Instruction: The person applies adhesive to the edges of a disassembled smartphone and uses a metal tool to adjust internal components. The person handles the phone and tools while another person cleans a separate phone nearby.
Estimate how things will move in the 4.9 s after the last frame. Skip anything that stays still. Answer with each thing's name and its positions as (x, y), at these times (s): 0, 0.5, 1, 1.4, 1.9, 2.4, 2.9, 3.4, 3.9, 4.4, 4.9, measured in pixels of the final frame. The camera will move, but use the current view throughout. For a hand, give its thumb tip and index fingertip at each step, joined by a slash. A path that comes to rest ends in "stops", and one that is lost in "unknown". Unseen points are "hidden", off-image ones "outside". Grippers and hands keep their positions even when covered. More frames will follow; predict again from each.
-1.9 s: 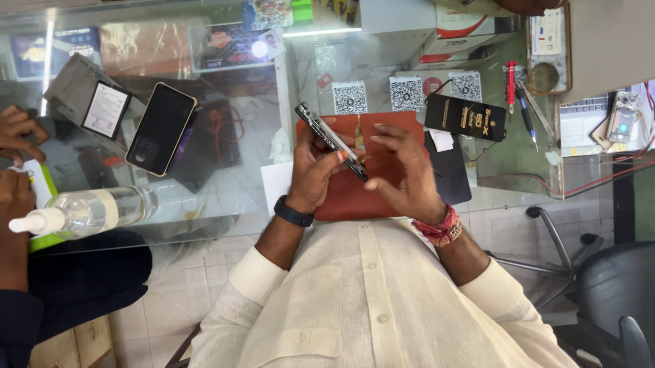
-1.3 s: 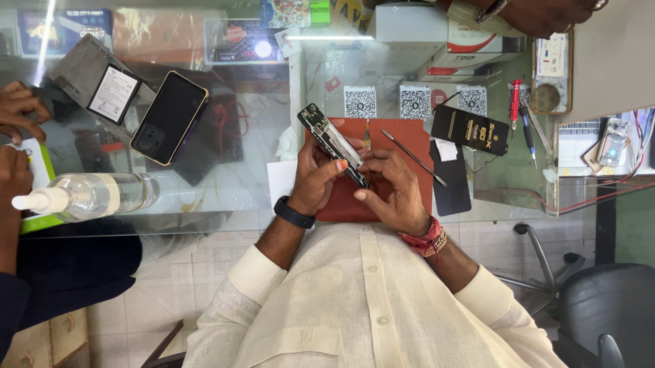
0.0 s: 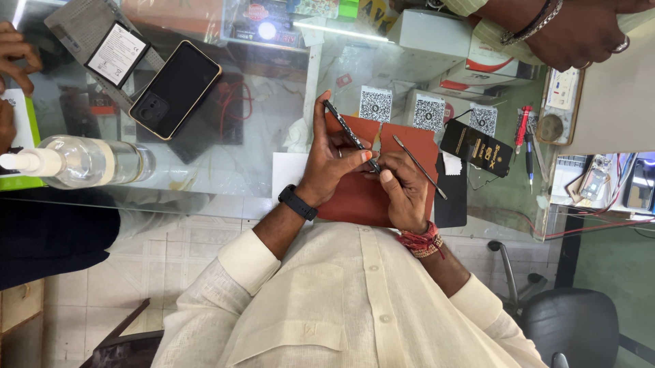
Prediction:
disassembled smartphone: (351, 136) (349, 136) (349, 136) (348, 135) (347, 135) (346, 133) (333, 125) (327, 127) stops
black screen protector sheet with gold lettering: (477, 148) (477, 148) (477, 148) (477, 148) (477, 148) (477, 148) (477, 148) (475, 148) (485, 150) (353, 220) (349, 205)
left hand: (365, 155)/(326, 94) (356, 159)/(323, 93) (354, 161)/(323, 92) (355, 159)/(321, 91) (356, 159)/(320, 92) (355, 153)/(319, 91) (342, 140)/(297, 86) (337, 143)/(295, 89) (336, 133)/(278, 86) (344, 133)/(279, 87) (342, 132)/(276, 92)
right hand: (385, 172)/(374, 163) (381, 174)/(372, 163) (379, 174)/(372, 163) (380, 171)/(372, 161) (378, 171)/(372, 161) (375, 169)/(370, 160) (436, 150)/(451, 140) (488, 171)/(504, 134) (494, 157)/(513, 150) (376, 190)/(383, 179) (366, 180)/(368, 164)

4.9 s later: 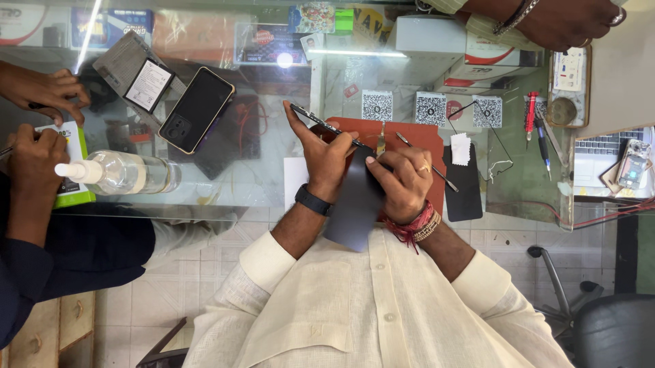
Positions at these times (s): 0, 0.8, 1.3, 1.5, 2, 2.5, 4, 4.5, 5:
black screen protector sheet with gold lettering: (355, 200) (354, 199) (353, 200) (353, 200) (356, 199) (356, 198) (364, 190) stops
left hand: (347, 135)/(285, 105) (343, 137)/(287, 108) (345, 137)/(287, 109) (344, 137)/(286, 109) (347, 140)/(288, 111) (343, 128)/(293, 109) (347, 135)/(305, 111) (346, 139)/(306, 107) (346, 149)/(299, 109)
right hand: (371, 175)/(370, 159) (365, 170)/(361, 157) (364, 172)/(360, 159) (361, 172)/(359, 160) (362, 167)/(362, 158) (369, 164)/(367, 155) (370, 165)/(370, 156) (368, 168)/(361, 149) (362, 167)/(359, 149)

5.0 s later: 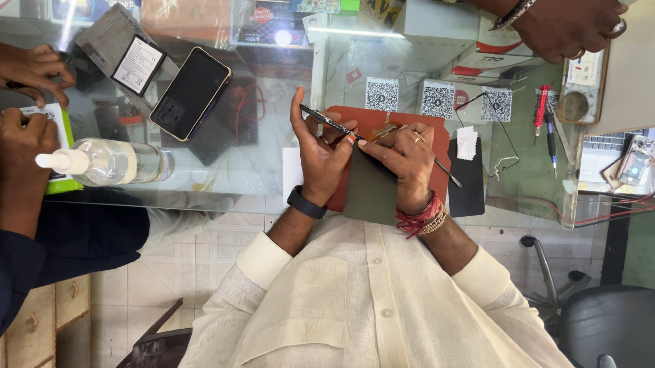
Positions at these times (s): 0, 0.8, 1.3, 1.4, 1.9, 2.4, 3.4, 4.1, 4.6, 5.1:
thin metal pry tool: (438, 164) (438, 164) (438, 164) (438, 164) (438, 164) (438, 164) hidden (446, 167) (439, 174) (477, 158)
black screen protector sheet with gold lettering: (372, 183) (373, 182) (382, 175) (393, 169) (391, 171) (430, 164) (414, 150) stops
left hand: (348, 139)/(300, 95) (348, 136)/(301, 93) (346, 140)/(300, 93) (348, 141)/(299, 92) (354, 140)/(290, 96) (351, 134)/(287, 93) (343, 131)/(284, 94) (342, 128)/(285, 91) (344, 124)/(285, 90) (344, 123)/(287, 88)
right hand: (365, 159)/(363, 140) (368, 160)/(367, 142) (369, 160)/(369, 141) (371, 149)/(371, 136) (369, 158)/(370, 142) (404, 149)/(408, 147) (461, 150)/(465, 152) (443, 176)/(447, 170) (442, 180)/(449, 171) (487, 170)/(489, 166)

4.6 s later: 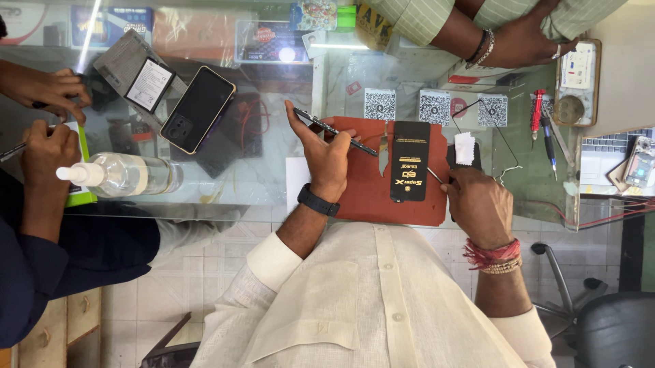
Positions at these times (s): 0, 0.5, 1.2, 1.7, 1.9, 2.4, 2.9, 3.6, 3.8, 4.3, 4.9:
disassembled smartphone: (335, 132) (334, 130) (338, 146) (339, 147) (338, 147) (341, 147) (345, 145) (344, 144) (344, 144) stops
thin metal pry tool: (436, 178) (472, 161) (427, 144) (418, 152) (416, 150) (418, 148) (422, 154) (418, 153) (418, 150) stops
left hand: (345, 134)/(287, 104) (345, 133)/(289, 101) (344, 164)/(303, 107) (345, 166)/(304, 108) (349, 162)/(304, 108) (344, 170)/(306, 107) (357, 167)/(314, 100) (358, 167)/(316, 102) (359, 164)/(316, 101) (361, 159)/(317, 98) (360, 158)/(317, 99)
right hand: (444, 186)/(451, 177) (488, 175)/(489, 171) (390, 155)/(393, 149) (382, 160)/(385, 159) (379, 161)/(383, 160) (383, 160)/(388, 157) (385, 163)/(387, 161) (384, 163)/(386, 162) (385, 161)/(387, 160) (387, 156)/(392, 156) (387, 156)/(391, 155)

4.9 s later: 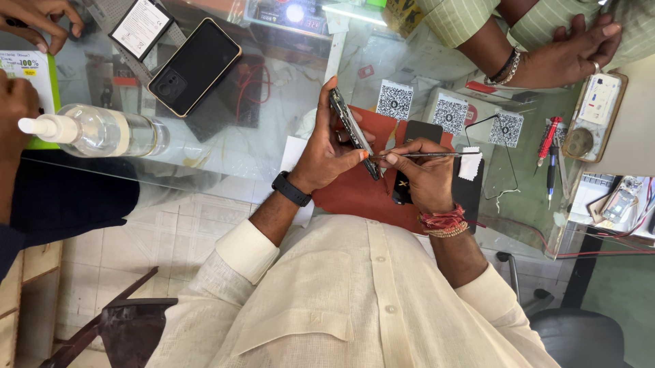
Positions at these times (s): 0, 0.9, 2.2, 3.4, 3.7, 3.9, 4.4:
disassembled smartphone: (353, 133) (358, 130) (355, 130) (358, 139) (357, 143) (359, 146) (354, 145)
thin metal pry tool: (426, 154) (429, 149) (429, 145) (483, 149) (482, 155) (466, 176) (464, 163)
left hand: (363, 153)/(329, 81) (368, 148)/(331, 78) (365, 143)/(326, 77) (367, 152)/(332, 91) (363, 156)/(333, 93) (365, 161)/(338, 96) (360, 157)/(329, 97)
right hand: (390, 155)/(395, 155) (393, 151)/(398, 150) (392, 145)/(397, 145) (465, 149)/(462, 140) (484, 162)/(480, 154) (460, 171)/(461, 160) (466, 170)/(468, 163)

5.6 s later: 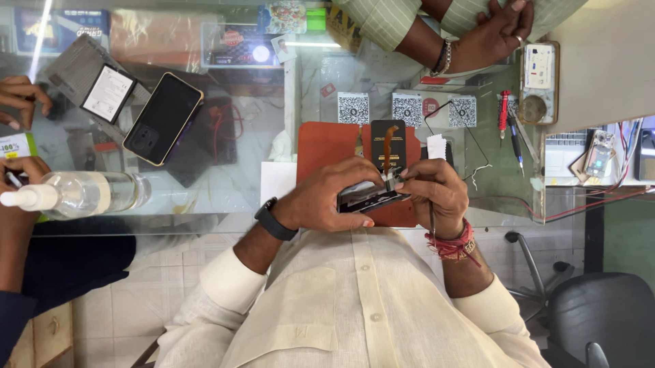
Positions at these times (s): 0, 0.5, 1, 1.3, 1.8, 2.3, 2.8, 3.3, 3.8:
disassembled smartphone: (368, 195) (360, 195) (358, 184) (348, 187) (343, 186) stops
thin metal pry tool: (431, 213) (419, 195) (444, 155) (458, 133) (448, 142) (415, 180) (415, 188) (407, 188) (403, 190)
left hand: (369, 224)/(380, 185) (364, 205)/(373, 179) (361, 191)/(367, 172) (356, 186)/(363, 169) (350, 179)/(357, 162) (346, 178)/(355, 163) stops
right hand: (398, 182)/(399, 182) (390, 169)/(383, 167) (384, 164)/(387, 139) (454, 133)/(458, 125) (447, 146)/(450, 137) (399, 170)/(407, 171) (392, 173)/(399, 176) (387, 174)/(396, 177) (384, 176)/(392, 178)

